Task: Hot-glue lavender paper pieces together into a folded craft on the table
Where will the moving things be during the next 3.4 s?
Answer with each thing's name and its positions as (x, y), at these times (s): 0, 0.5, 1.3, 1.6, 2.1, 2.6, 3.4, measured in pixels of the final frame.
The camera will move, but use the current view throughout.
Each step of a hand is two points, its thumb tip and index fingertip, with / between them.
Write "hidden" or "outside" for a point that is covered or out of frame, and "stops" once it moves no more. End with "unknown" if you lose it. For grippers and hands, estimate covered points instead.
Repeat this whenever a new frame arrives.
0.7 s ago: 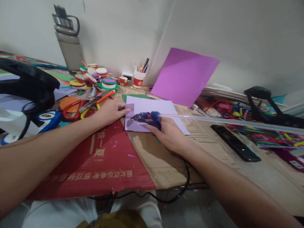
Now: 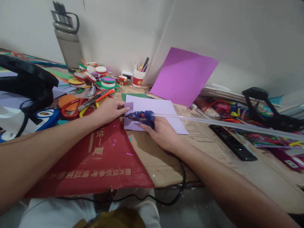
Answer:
blue hot glue gun: (143, 117) (148, 117) (143, 117) (143, 118) (149, 118) (149, 118) (144, 116)
right hand: (142, 123)/(142, 121) (147, 123)/(148, 123) (142, 124)/(141, 119) (143, 125)/(143, 123) (147, 123)/(148, 121) (148, 124)/(150, 123) (142, 123)/(142, 119)

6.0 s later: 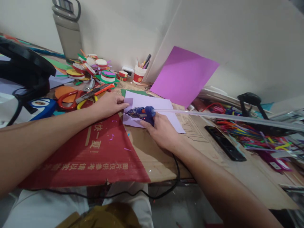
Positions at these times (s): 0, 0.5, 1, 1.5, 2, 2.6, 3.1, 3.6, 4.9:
blue hot glue gun: (143, 113) (149, 114) (161, 106) (162, 105) (162, 105) (160, 106) stops
left hand: (129, 105)/(126, 108) (129, 106)/(126, 109) (130, 108)/(129, 110) (130, 118)/(132, 119) (128, 119)/(131, 119) (125, 118)/(133, 118) (126, 118)/(132, 117) (126, 118)/(128, 119) (128, 119)/(130, 119)
right hand: (141, 120)/(142, 116) (146, 120)/(147, 117) (158, 109)/(160, 114) (158, 108)/(158, 112) (158, 108)/(157, 113) (156, 109)/(155, 113) stops

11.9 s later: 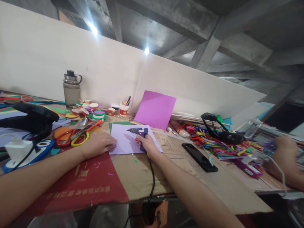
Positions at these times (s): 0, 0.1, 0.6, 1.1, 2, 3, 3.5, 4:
blue hot glue gun: (140, 132) (140, 133) (140, 132) (140, 133) (141, 132) (146, 129) (135, 135) (132, 139)
left hand: (115, 146)/(118, 146) (114, 146)/(117, 146) (115, 146)/(119, 145) (115, 145)/(119, 144) (115, 144)/(118, 144) (117, 137)/(115, 140) stops
right hand: (137, 135)/(136, 139) (137, 135)/(136, 138) (137, 135)/(136, 139) (137, 135)/(136, 140) (138, 135)/(137, 139) (141, 132)/(139, 136) (135, 140)/(134, 141) (129, 145)/(129, 143)

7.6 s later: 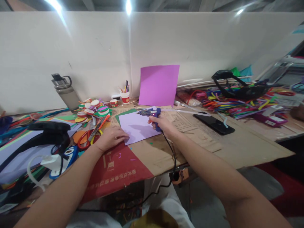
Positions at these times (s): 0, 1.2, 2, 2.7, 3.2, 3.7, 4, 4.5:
blue hot glue gun: (152, 113) (151, 115) (148, 116) (145, 117) (145, 117) (142, 118) stops
right hand: (148, 116)/(151, 119) (149, 118)/(149, 121) (145, 120)/(146, 124) (143, 121)/(143, 125) (143, 122)/(142, 126) (141, 122)/(141, 127) (141, 123)/(141, 125) (140, 122)/(140, 121)

